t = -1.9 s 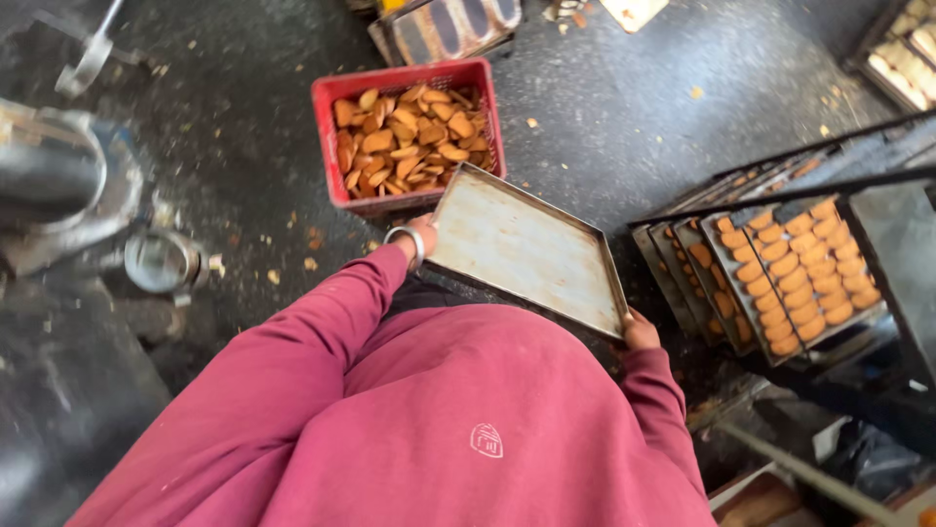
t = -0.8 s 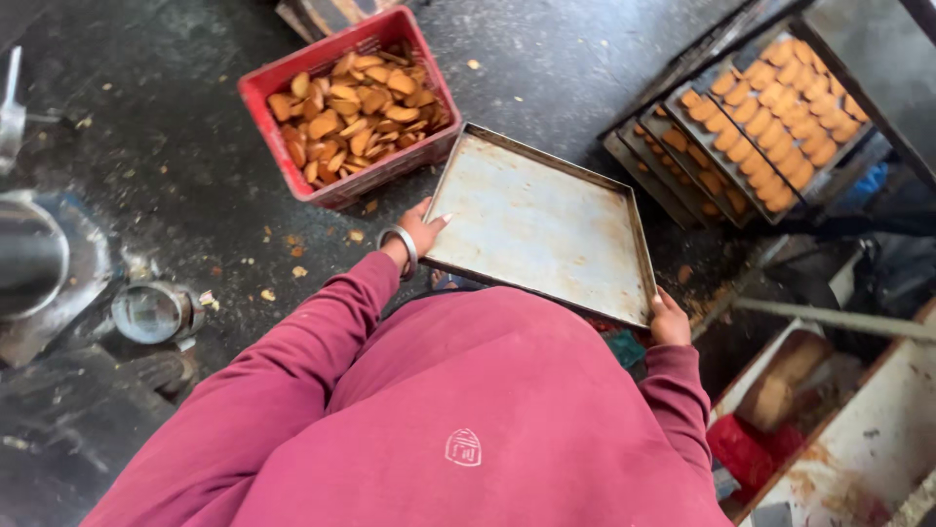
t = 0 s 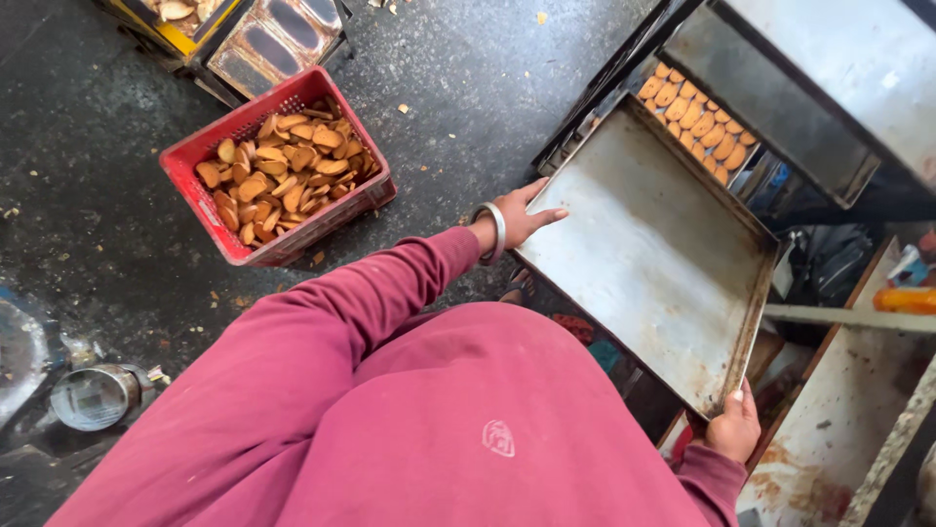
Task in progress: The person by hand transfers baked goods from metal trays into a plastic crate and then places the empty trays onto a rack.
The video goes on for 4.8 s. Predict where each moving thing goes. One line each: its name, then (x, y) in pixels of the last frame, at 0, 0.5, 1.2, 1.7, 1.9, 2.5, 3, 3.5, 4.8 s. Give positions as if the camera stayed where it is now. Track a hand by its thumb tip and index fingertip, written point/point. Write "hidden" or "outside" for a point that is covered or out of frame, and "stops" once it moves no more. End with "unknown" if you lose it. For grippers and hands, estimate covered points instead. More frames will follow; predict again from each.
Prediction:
metal baking tray: (651, 252) (671, 200) (687, 164) (690, 142) stops
metal baking tray for rusks: (699, 117) (699, 117) (699, 117) (699, 117) (699, 117) (675, 107) (657, 133) (596, 200) (168, 164)
left hand: (563, 217)/(543, 177) (558, 163)/(531, 166) (473, 222)/(479, 235) (476, 254)/(476, 262) (485, 268)/(474, 275) (514, 291)/(498, 297) (505, 271)/(481, 266) (441, 237)/(430, 235) (224, 283)/(239, 294)
right hand: (734, 391)/(737, 372) (770, 298)/(747, 281) (726, 181)/(683, 181) (683, 185)/(672, 172) (635, 215)/(632, 216) (644, 150)/(630, 156) (626, 244)/(623, 239) (590, 291)/(590, 286) (384, 135)/(393, 136)

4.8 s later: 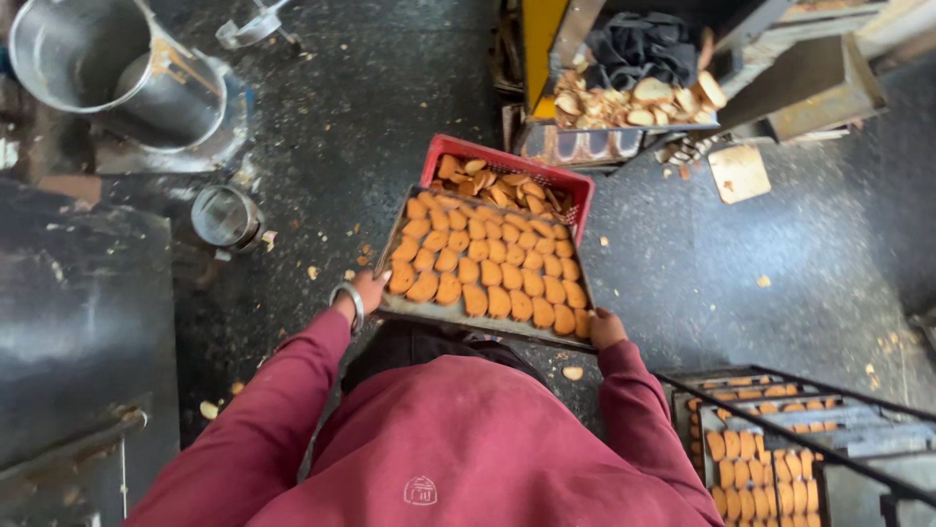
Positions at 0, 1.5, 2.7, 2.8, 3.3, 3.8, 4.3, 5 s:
metal baking tray for rusks: (487, 266) (462, 223) (466, 230) (461, 248) (477, 315) (522, 457) outside outside
left hand: (390, 272)/(386, 281) (385, 219)/(391, 220) (378, 220)/(382, 221) (379, 224)/(383, 226) (431, 249)/(430, 249) (502, 358)/(504, 348) (560, 446)/(575, 424) (647, 489)/(645, 457)
right hand: (580, 303)/(582, 304) (570, 283)/(570, 280) (565, 283)/(563, 278) (554, 296)/(548, 305) (523, 426)/(534, 421) outside outside outside

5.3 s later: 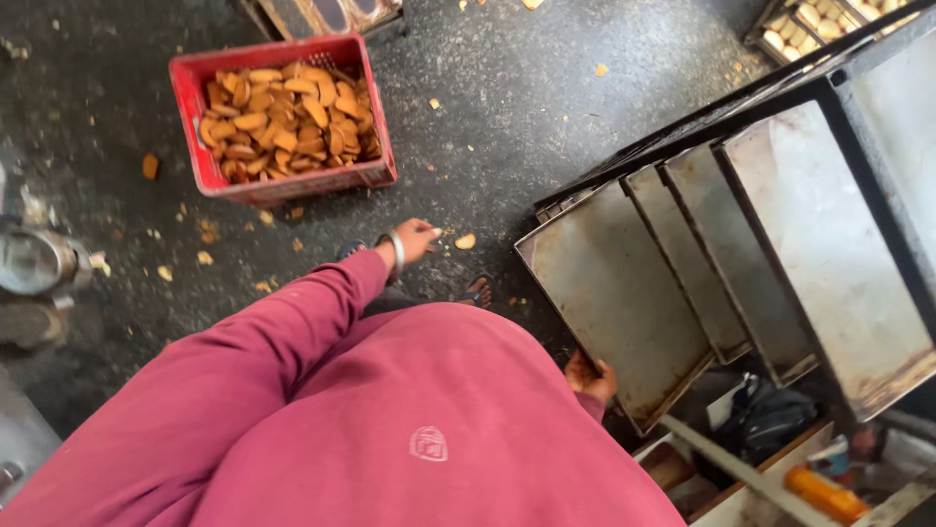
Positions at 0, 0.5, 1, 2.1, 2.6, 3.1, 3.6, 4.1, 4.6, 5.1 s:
metal baking tray for rusks: (617, 300) (646, 266) (709, 246) stops
empty metal baking tray: (826, 252) (826, 252) (828, 255) (675, 305) (432, 31) hidden outside outside hidden hidden
left hand: (443, 228)/(437, 225) (400, 260)/(394, 260) (411, 255)/(406, 254) (330, 214)/(340, 216) (290, 97)/(298, 93) (250, 36)/(265, 42) (253, 71)/(262, 75) (245, 119)/(259, 119) (319, 207)/(327, 206) (334, 231)/(342, 225)
right hand: (608, 349)/(604, 334) (655, 256)/(632, 234) (818, 263)/(790, 238) (585, 336)/(580, 300) (496, 83)/(455, 47) outside outside (354, 27)/(343, 29) (460, 203)/(458, 201) (479, 268)/(471, 259)

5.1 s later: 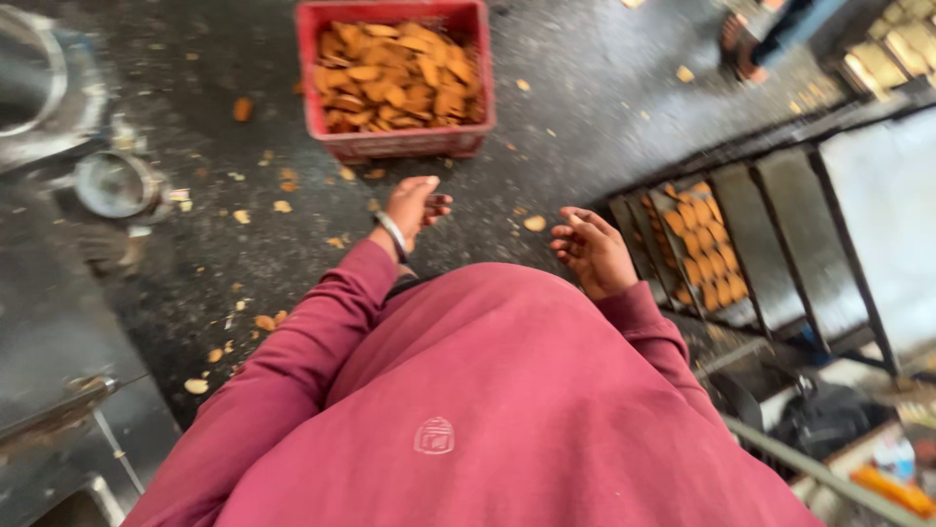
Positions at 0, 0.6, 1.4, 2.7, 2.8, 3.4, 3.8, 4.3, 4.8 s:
metal baking tray for rusks: (702, 249) (702, 249) (702, 249) (648, 272) (627, 284) (518, 85) (396, 98) (378, 66) (352, 40)
left hand: (434, 181)/(436, 179) (512, 267)/(508, 265) (529, 271)/(528, 271) (520, 264)/(513, 264) (521, 257)/(512, 257) (395, 142)/(379, 122) (306, 163)/(295, 152) (293, 111)/(284, 112) (274, 85)/(271, 82)
right hand: (580, 219)/(569, 213) (675, 293)/(663, 289) (637, 281)/(630, 282) (599, 322)/(600, 320) (586, 332)/(589, 328) (544, 215)/(522, 198) (606, 67)/(570, 91) (500, 69)/(494, 73) (482, 59)/(478, 71)

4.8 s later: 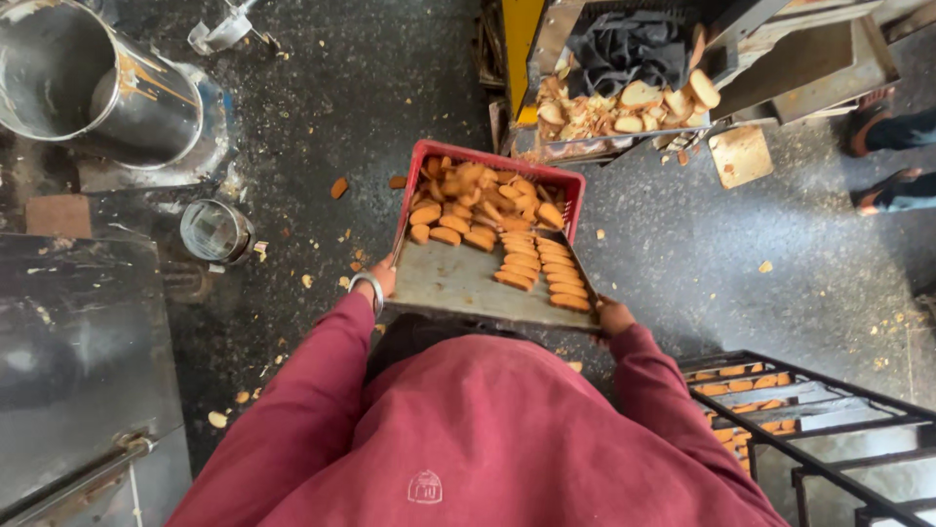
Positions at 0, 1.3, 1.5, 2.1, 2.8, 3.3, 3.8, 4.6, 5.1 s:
metal baking tray for rusks: (490, 263) (465, 296) (460, 320) (473, 412) (484, 471) (535, 484) outside outside outside
left hand: (404, 260)/(402, 250) (389, 247)/(392, 243) (389, 261)/(401, 247) (412, 337)/(415, 322) (437, 381)/(440, 353) (478, 411)/(500, 372) (617, 497)/(616, 434) (574, 417)/(551, 390) (536, 406)/(513, 386)
right hand: (596, 296)/(587, 298) (556, 362)/(552, 358) (549, 396)/(550, 384) (547, 512)/(551, 498) outside outside outside outside outside

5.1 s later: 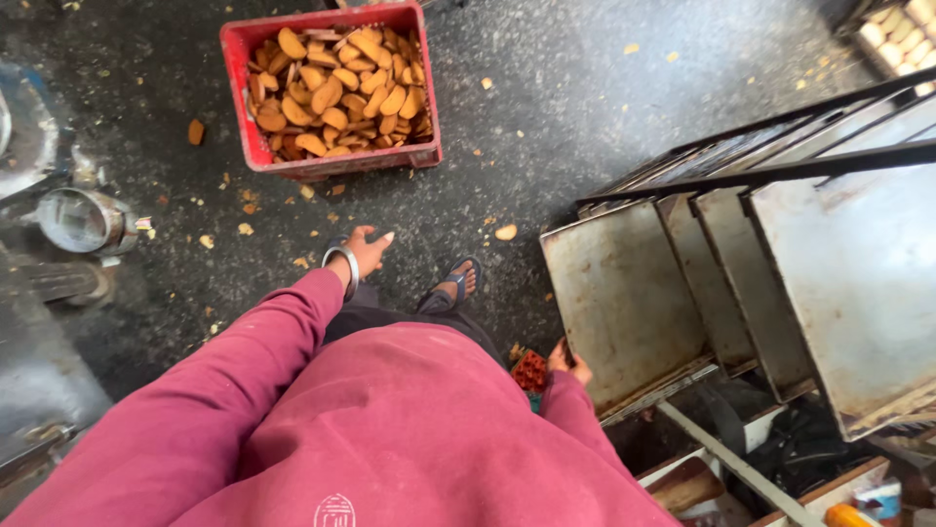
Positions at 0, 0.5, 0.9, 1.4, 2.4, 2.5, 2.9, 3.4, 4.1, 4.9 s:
metal baking tray for rusks: (629, 307) (612, 313) (638, 317) (688, 276) (688, 276) (688, 276) (688, 276) hidden hidden hidden
metal baking tray for rusks: hidden hidden hidden hidden (624, 276) (609, 284) (547, 300) (443, 116) (321, 93) (321, 92)
left hand: (390, 238)/(369, 230) (407, 226)/(388, 210) (392, 257)/(371, 243) (456, 284)/(438, 273) (473, 274)/(458, 267) (474, 267)/(462, 262) (450, 267)/(439, 271) (322, 175)/(308, 180) (200, 107)/(213, 132) (175, 48)/(185, 70)
right hand: (586, 344)/(592, 328) (579, 353)/(583, 336) (616, 346)/(617, 335) (609, 299)/(610, 286) (582, 275)/(585, 269) (564, 289)/(568, 284) (529, 328)/(533, 318) (409, 223)/(398, 211) (430, 84)/(429, 67) (428, 73)/(426, 78)

